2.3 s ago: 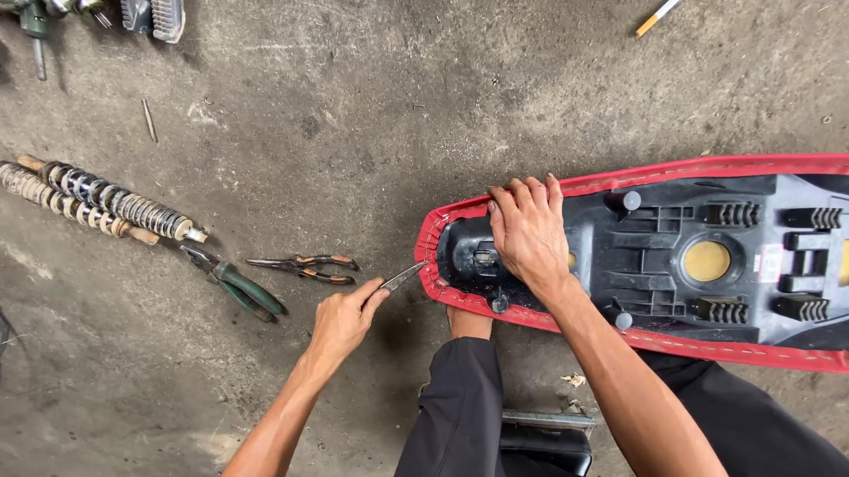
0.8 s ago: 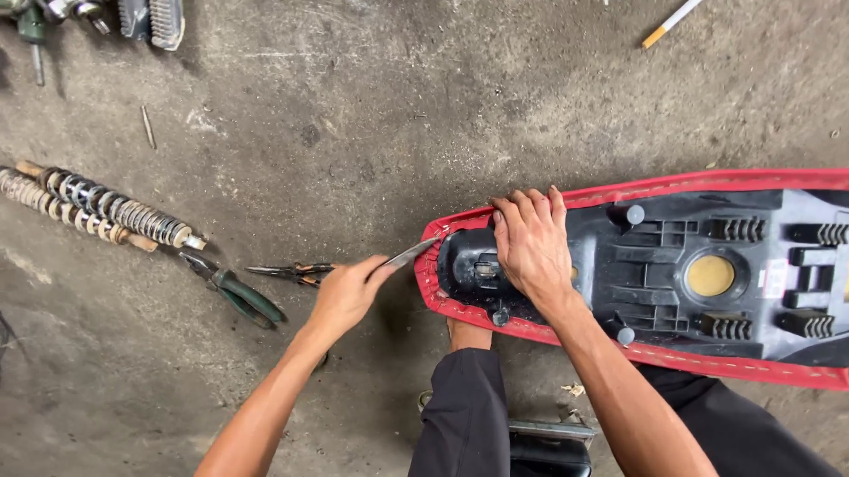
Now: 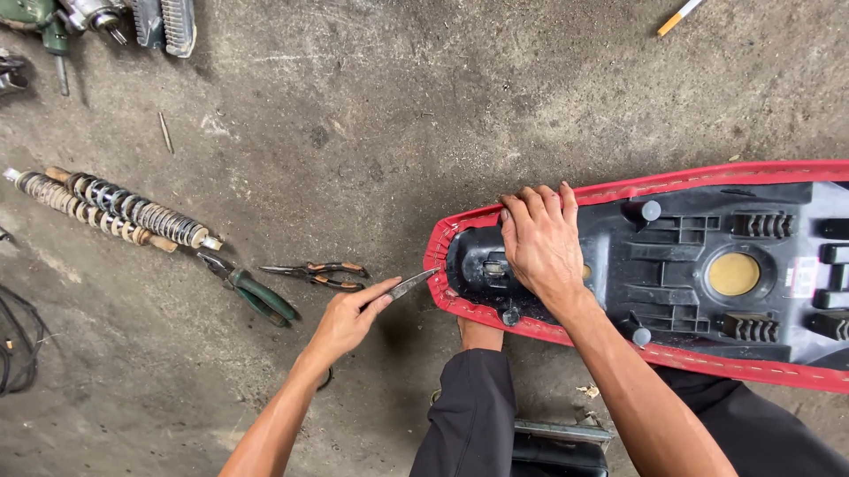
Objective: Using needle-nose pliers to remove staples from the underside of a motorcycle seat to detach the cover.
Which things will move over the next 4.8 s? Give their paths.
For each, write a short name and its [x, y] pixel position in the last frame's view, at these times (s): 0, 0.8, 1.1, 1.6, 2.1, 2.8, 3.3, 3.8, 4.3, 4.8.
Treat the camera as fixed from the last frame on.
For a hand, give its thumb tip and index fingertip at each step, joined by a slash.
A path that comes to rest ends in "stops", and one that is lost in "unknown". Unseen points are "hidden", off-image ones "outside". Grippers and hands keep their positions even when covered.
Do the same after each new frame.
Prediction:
metal scissors with black handles: [373, 303] [386, 317] [369, 310] [370, 294] [383, 288] [372, 285] [371, 279] [352, 272] [356, 265] [361, 251]
left hand: [385, 302]/[398, 284] [397, 294]/[411, 282] [384, 302]/[394, 285] [383, 294]/[392, 278] [395, 284]/[405, 267] [386, 290]/[396, 273] [389, 287]/[397, 271] [370, 273]/[382, 261] [378, 263]/[386, 254] [388, 251]/[401, 239]

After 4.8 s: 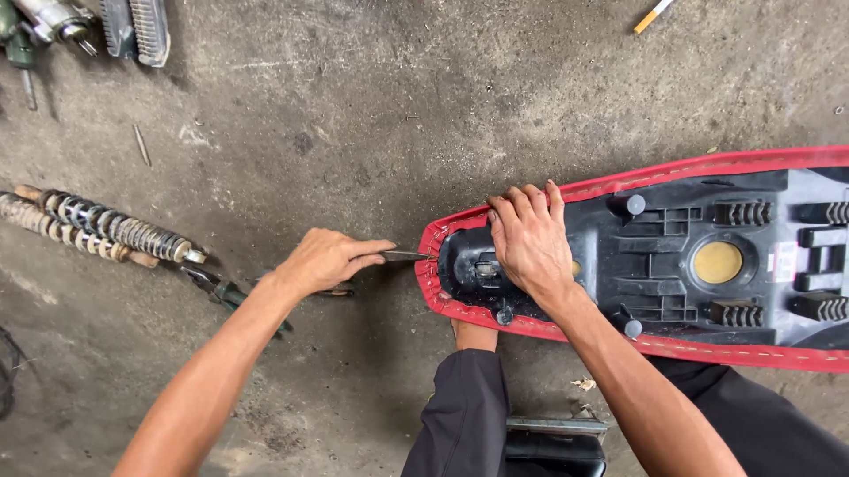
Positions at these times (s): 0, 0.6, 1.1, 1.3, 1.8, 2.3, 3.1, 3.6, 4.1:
red motorcycle seat with black base: [679, 264] [678, 262] [680, 262] [681, 262] [681, 259] [707, 265] [757, 244] [842, 269] [825, 265]
metal scissors with black handles: [352, 258] [345, 260] [339, 273] [348, 268] [347, 272] [369, 274] [420, 306] [458, 355] [464, 354]
left hand: [379, 258]/[391, 244] [372, 252]/[381, 244] [365, 269]/[374, 258] [372, 266]/[381, 258] [380, 262]/[389, 268] [382, 265]/[367, 282] [420, 309]/[427, 298] [461, 360]/[474, 332] [470, 355]/[478, 331]
right hand: [490, 213]/[491, 201] [489, 214]/[491, 200] [490, 212]/[491, 200] [489, 213]/[491, 200] [488, 210]/[490, 197] [575, 291]/[569, 278] [723, 337]/[718, 318] [759, 320]/outside [684, 268]/[735, 254]

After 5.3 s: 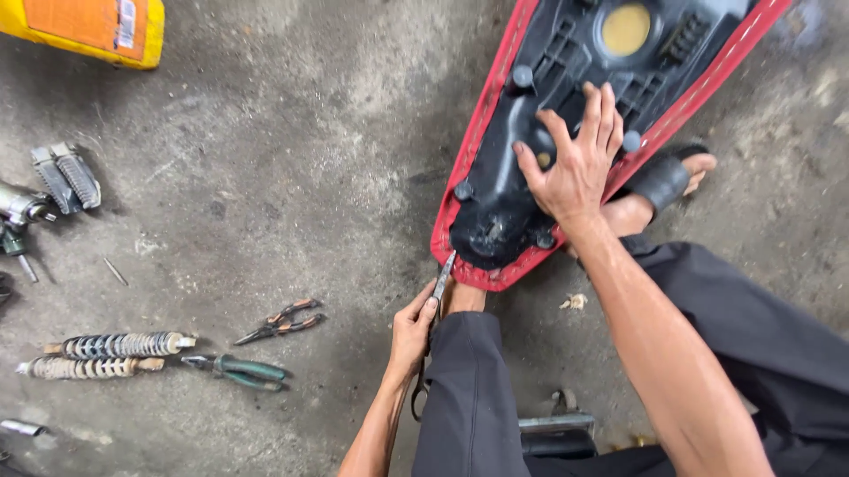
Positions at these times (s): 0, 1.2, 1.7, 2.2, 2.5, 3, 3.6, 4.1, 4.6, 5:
metal scissors with black handles: [432, 311] [422, 307] [427, 316] [425, 312] [425, 309] [427, 306] [401, 308] [389, 296] [407, 299] [411, 296]
left hand: [434, 300]/[435, 282] [423, 309]/[423, 285] [429, 304]/[428, 285] [425, 308]/[423, 285] [428, 304]/[425, 282] [426, 303]/[426, 279] [403, 308]/[407, 288] [398, 294]/[403, 273] [412, 295]/[412, 274] [423, 280]/[430, 264]

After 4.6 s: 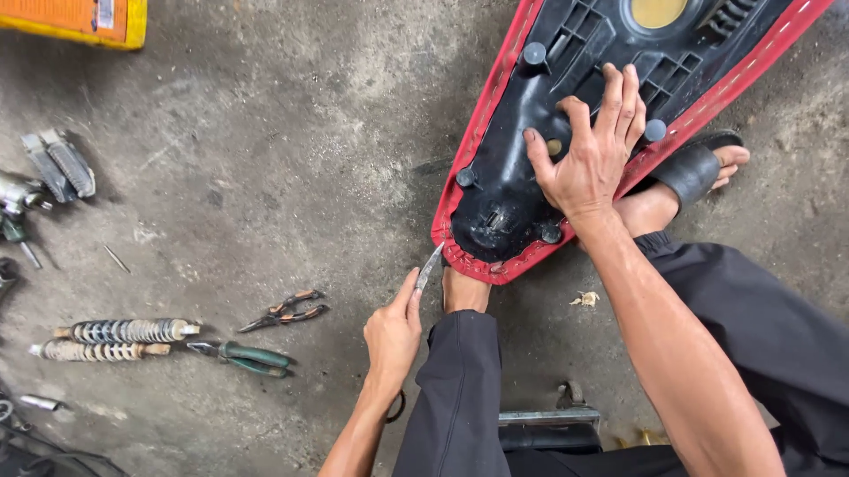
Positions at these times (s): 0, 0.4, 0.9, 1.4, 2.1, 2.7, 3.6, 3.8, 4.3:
red motorcycle seat with black base: [633, 42] [633, 40] [630, 39] [630, 41] [621, 48] [641, 37] [636, 23] [577, 2] [556, 30]
metal scissors with black handles: [411, 298] [416, 295] [408, 300] [401, 294] [407, 292] [409, 299] [418, 283] [448, 294] [450, 314]
left hand: [416, 294]/[416, 272] [427, 279]/[435, 262] [414, 295]/[415, 270] [411, 283]/[419, 266] [414, 290]/[416, 267] [415, 284]/[426, 268] [422, 285]/[429, 264] [456, 299]/[465, 283] [449, 316]/[461, 292]
right hand: [530, 126]/[559, 110] [533, 129]/[568, 117] [540, 130]/[568, 116] [533, 126]/[569, 117] [537, 127]/[571, 118] [549, 129]/[576, 110] [653, 164]/[646, 143] [656, 123]/[622, 134] [625, 160]/[593, 149]

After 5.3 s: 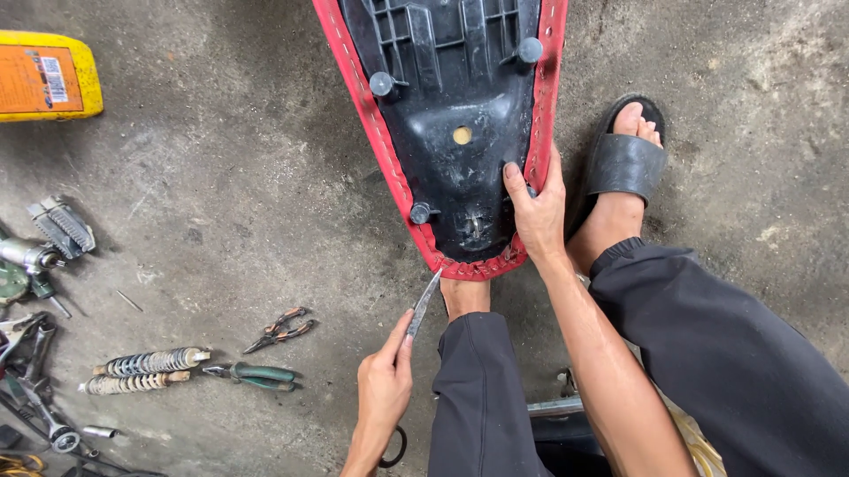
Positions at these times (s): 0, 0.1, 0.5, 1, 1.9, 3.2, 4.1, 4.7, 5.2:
red motorcycle seat with black base: [448, 24] [447, 32] [444, 30] [448, 29] [442, 23] [443, 10] [444, 16] [440, 4] [441, 3]
metal scissors with black handles: [409, 337] [414, 331] [423, 324] [411, 327] [411, 323] [406, 300] [400, 319] [401, 317] [390, 310]
left hand: [406, 342]/[410, 314] [411, 340]/[413, 310] [421, 331]/[420, 304] [412, 334]/[415, 309] [414, 324]/[416, 298] [410, 298]/[417, 281] [402, 319]/[408, 297] [402, 320]/[405, 293] [393, 312]/[397, 292]

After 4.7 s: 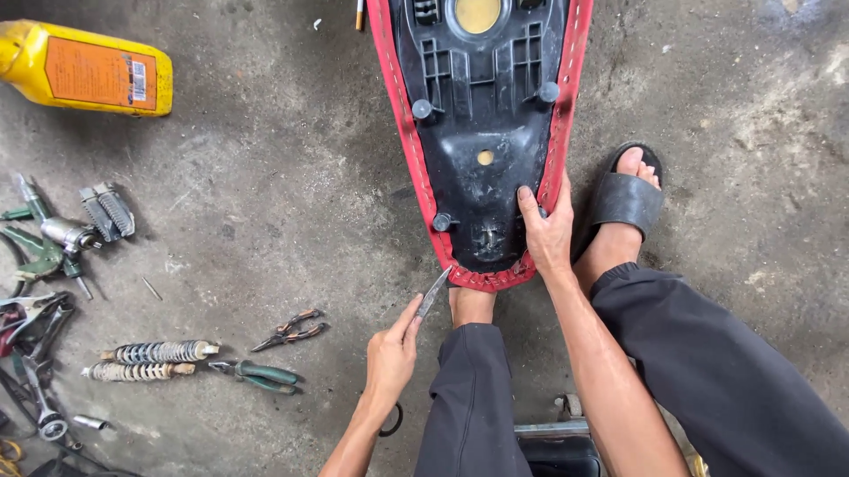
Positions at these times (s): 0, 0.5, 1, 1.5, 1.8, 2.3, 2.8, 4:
red motorcycle seat with black base: [480, 53] [481, 53] [477, 54] [470, 48] [479, 55] [478, 50] [476, 48] [474, 31]
metal scissors with black handles: [415, 321] [404, 316] [420, 329] [433, 317] [437, 309] [427, 327] [431, 321] hidden
left hand: [416, 323]/[421, 299] [407, 317]/[412, 300] [421, 332]/[423, 308] [434, 322]/[431, 299] [437, 307]/[441, 290] [425, 335]/[426, 311] [431, 324]/[430, 300] unknown
right hand: [521, 188]/[555, 159] [523, 191]/[557, 163] [523, 189]/[558, 165] [516, 192]/[558, 160] [517, 191]/[556, 158] [523, 193]/[557, 166] [520, 190]/[553, 159] [557, 181]/[563, 149]

